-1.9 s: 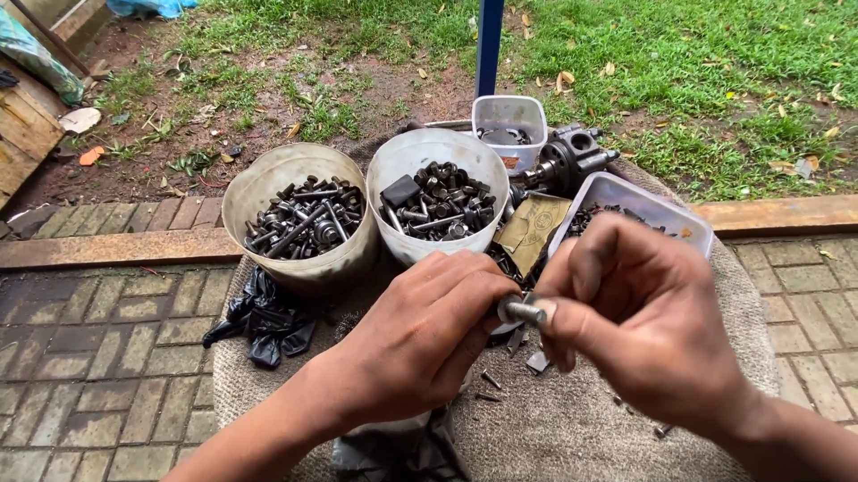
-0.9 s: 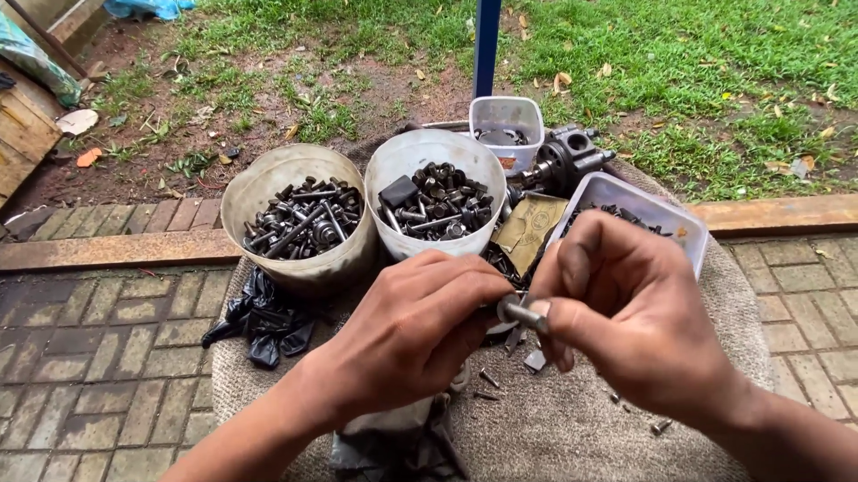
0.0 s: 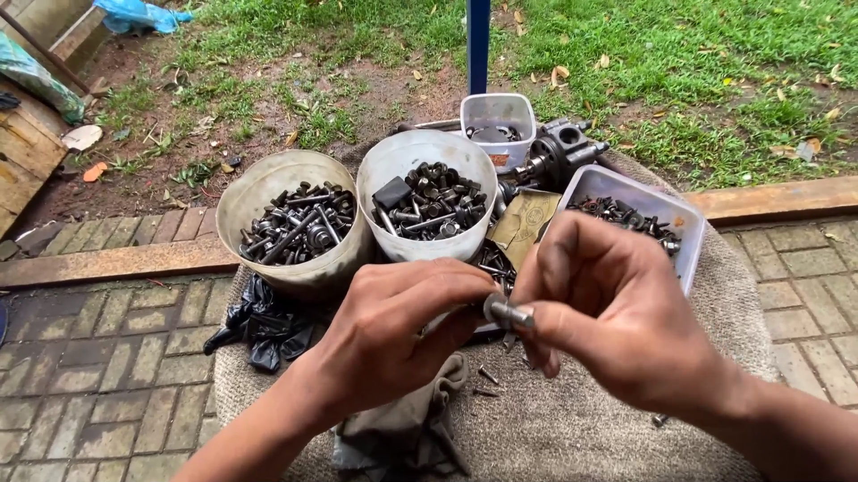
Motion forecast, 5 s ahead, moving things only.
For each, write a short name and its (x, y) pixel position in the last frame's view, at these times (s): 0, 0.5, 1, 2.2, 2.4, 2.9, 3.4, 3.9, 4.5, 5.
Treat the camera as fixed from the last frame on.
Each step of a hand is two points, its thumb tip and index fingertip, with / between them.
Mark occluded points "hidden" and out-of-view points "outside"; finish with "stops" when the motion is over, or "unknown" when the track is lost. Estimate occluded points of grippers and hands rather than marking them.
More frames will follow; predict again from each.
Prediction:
steel bolt with washer: (507, 312) (507, 315) (511, 314) (513, 315) (516, 326) (524, 351) (516, 318) (511, 313) (502, 334) (514, 323)
left hand: (488, 314)/(492, 294) (488, 315)/(488, 294) (485, 314)/(492, 294) (487, 320)/(504, 308) (492, 336)/(512, 328) (489, 355)/(504, 377) (495, 328)/(505, 313) (489, 311)/(491, 296) (493, 328)/(481, 314) (481, 322)/(503, 305)
right hand: (510, 313)/(561, 296) (516, 308)/(564, 284) (513, 318)/(566, 300) (527, 313)/(577, 296) (527, 326)/(579, 305) (523, 356)/(574, 333) (523, 322)/(571, 302) (513, 328)/(556, 308) (505, 337)/(551, 317) (523, 316)/(571, 296)

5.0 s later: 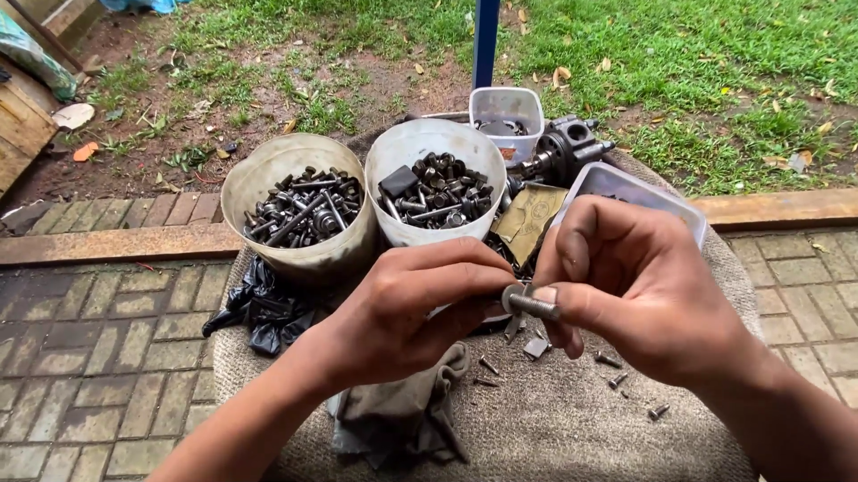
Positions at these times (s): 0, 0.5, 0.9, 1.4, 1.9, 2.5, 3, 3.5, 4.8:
steel bolt with washer: (527, 304) (526, 311) (527, 317) (518, 295) (526, 302) (494, 270) (518, 365) (520, 352) (520, 297)
small dark piece of sandpaper: hidden hidden hidden hidden (533, 235) (524, 245) (534, 318) (537, 317) (529, 292)
left hand: (495, 302)/(515, 287) (499, 310)/(516, 304) (507, 320)/(520, 314) (496, 302)/(510, 296) (503, 303)/(519, 291) (490, 287)/(495, 266) (498, 360)/(517, 327) (496, 353)/(520, 317) (500, 288)/(513, 276)
right hand: (535, 298)/(582, 279) (530, 316)/(571, 298) (519, 322)/(563, 305) (524, 292)/(560, 276) (533, 234)/(559, 229) (541, 270)/(536, 257) (540, 363)/(541, 328) (550, 353)/(552, 328) (519, 309)/(525, 291)

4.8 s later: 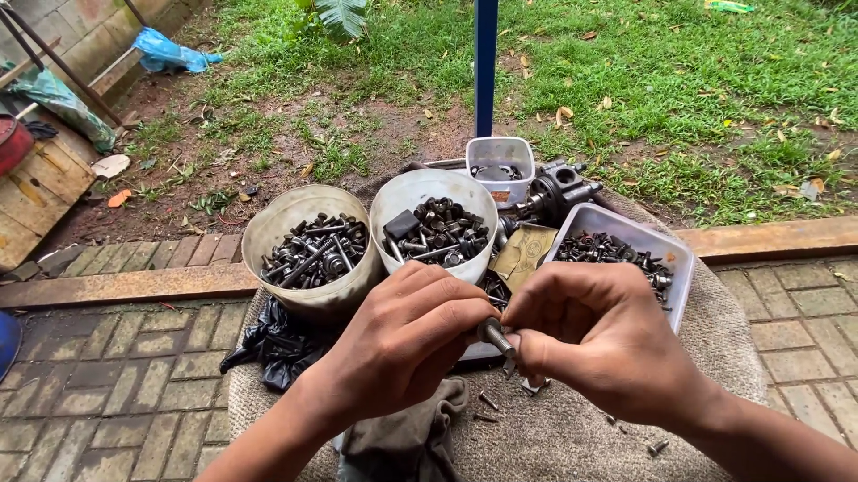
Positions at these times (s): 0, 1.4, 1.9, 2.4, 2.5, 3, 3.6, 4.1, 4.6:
steel bolt with washer: (496, 336) (505, 339) (506, 343) (508, 346) (507, 344) (510, 354) (499, 360) (495, 351) (505, 343)
left hand: (477, 328)/(491, 317) (478, 334)/(496, 329) (477, 341)/(499, 330) (478, 344)/(500, 333) (480, 345)/(498, 336) (481, 353)/(500, 342) (476, 358)/(488, 337) (481, 353)/(489, 330) (485, 345)/(489, 329)
right hand: (501, 347)/(507, 330) (514, 333)/(538, 322) (512, 344)/(537, 333) (516, 349)/(548, 334) (515, 342)/(550, 331) (520, 356)/(562, 346) (516, 345)/(511, 315) (516, 354)/(522, 339) (514, 343)/(541, 332)

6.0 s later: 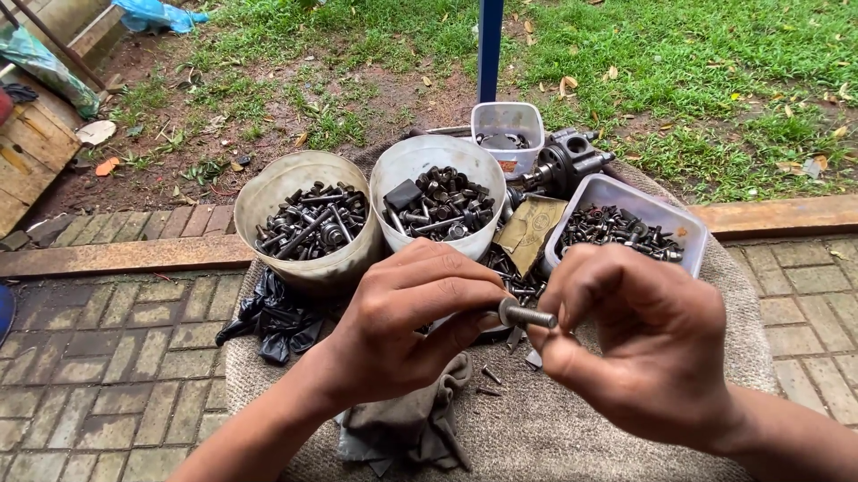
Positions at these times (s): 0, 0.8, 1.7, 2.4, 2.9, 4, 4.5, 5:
steel bolt with washer: (523, 313) (518, 303) (519, 310) (469, 236) (482, 261) (502, 294) (507, 296) (511, 296)
small dark piece of sandpaper: hidden hidden hidden (498, 249) hidden (508, 279) hidden hidden
left hand: (496, 317)/(502, 302) (493, 306)/(500, 290) (495, 311)/(499, 294) (459, 250)/(449, 234) (473, 267)/(475, 253) (488, 288)/(495, 274) (488, 290)/(497, 280) (493, 300)/(496, 282)
right hand: (530, 334)/(568, 329) (521, 330)/(567, 331) (527, 325)/(570, 322) (503, 263)/(489, 239) (497, 271)/(490, 260) (519, 297)/(518, 289) (513, 305)/(525, 293) (521, 310)/(534, 298)

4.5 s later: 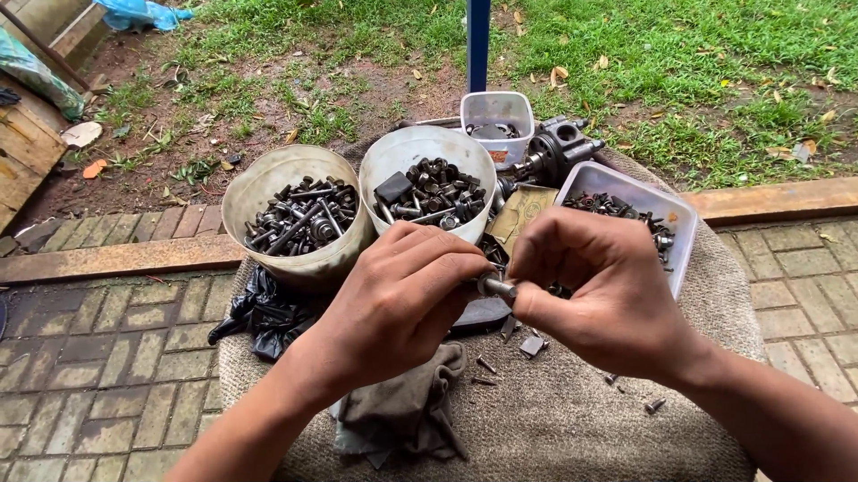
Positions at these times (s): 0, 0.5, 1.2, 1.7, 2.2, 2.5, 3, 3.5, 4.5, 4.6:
left hand: (477, 279)/(485, 269) (482, 289)/(485, 271) (483, 296)/(489, 281) (484, 297)/(485, 275) (476, 295)/(492, 284) (475, 297)/(491, 291) (476, 299)/(489, 291) (481, 298)/(487, 282) (481, 294)/(480, 282) (481, 292)/(477, 281)
right hand: (503, 294)/(514, 282) (511, 299)/(523, 286) (511, 294)/(552, 276) (513, 294)/(554, 277) (510, 298)/(567, 293) (508, 308)/(569, 303) (519, 304)/(586, 305) (519, 309)/(579, 304) (518, 312)/(580, 308) (516, 301)/(582, 298)

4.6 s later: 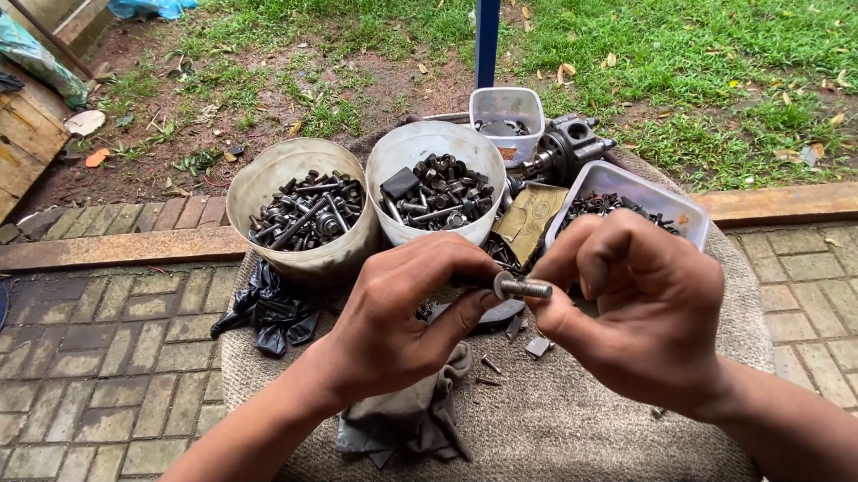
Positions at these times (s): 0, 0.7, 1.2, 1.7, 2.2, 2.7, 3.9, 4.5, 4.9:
steel bolt with washer: (519, 287) (517, 285) (516, 289) (515, 288) (516, 289) (511, 286) (516, 301) (516, 307) (518, 310)
left hand: (495, 292)/(491, 281) (494, 292)/(488, 274) (497, 295)/(487, 278) (497, 296)/(487, 277) (498, 299)/(488, 278) (492, 295)/(484, 281) (505, 297)/(500, 283) (497, 297)/(507, 281) (496, 305)/(511, 283)
right hand: (530, 302)/(600, 301) (531, 297)/(596, 304) (528, 306)/(591, 314) (523, 307)/(596, 323) (527, 306)/(599, 324) (524, 300)/(596, 318) (526, 315)/(589, 311) (523, 302)/(580, 293) (520, 315)/(587, 312)

